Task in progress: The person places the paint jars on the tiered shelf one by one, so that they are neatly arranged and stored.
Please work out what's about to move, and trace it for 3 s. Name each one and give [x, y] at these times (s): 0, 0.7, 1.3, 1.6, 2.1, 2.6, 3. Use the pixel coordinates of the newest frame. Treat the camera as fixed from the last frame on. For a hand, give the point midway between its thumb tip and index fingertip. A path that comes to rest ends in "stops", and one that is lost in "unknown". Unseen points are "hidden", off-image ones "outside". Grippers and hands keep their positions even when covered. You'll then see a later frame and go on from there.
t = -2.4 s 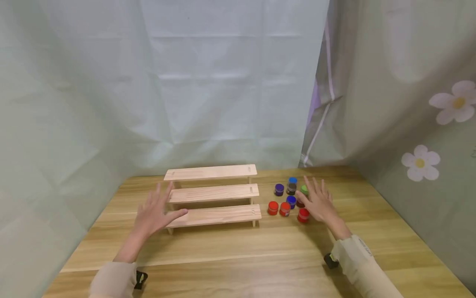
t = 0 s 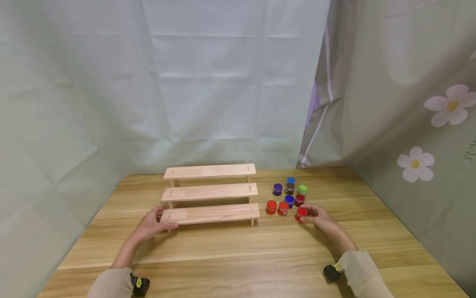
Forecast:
red paint jar: [301, 214] [298, 209] [275, 192] [260, 185] [236, 177] [218, 171] [208, 164]
right hand: [292, 214] [289, 208] [266, 191] [251, 185] [226, 176] [208, 170] [198, 163]

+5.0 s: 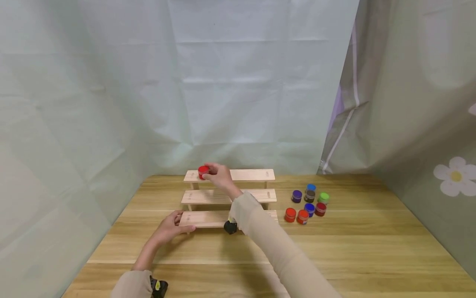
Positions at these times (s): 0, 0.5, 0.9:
right hand: [194, 169] [195, 167] [203, 159]

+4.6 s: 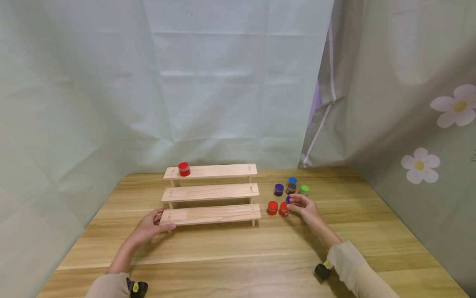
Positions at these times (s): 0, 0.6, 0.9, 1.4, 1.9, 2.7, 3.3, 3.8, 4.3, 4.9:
orange-red paint jar: [284, 209] [284, 209] [284, 209] [285, 209] [285, 209] [287, 204] [284, 195] [277, 178] [254, 169] [232, 164]
right hand: [281, 201] [280, 203] [279, 204] [278, 206] [277, 207] [279, 201] [276, 192] [269, 175] [247, 166] [222, 162]

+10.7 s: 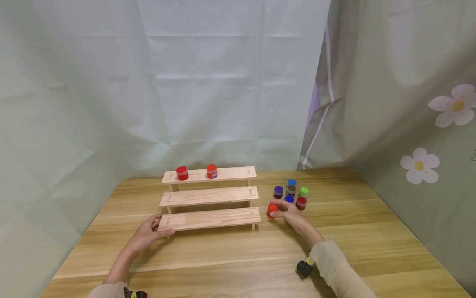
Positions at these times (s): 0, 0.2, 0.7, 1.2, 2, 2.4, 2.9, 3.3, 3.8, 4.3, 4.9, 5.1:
orange-red paint jar: [272, 210] [272, 210] [273, 206] [272, 194] [263, 175] [255, 170] [245, 169] [241, 170] stops
right hand: [263, 208] [263, 208] [264, 204] [263, 191] [253, 172] [245, 167] [234, 165] [231, 166] [231, 166] [232, 166] [236, 167] [241, 167]

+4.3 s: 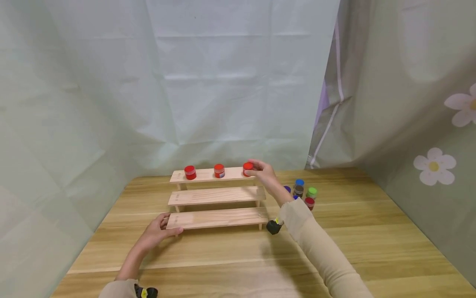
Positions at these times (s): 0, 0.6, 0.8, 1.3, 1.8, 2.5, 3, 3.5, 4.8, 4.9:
right hand: [239, 165] [243, 167] [248, 167] [261, 172] [283, 180] [305, 189] [305, 197] [303, 201] stops

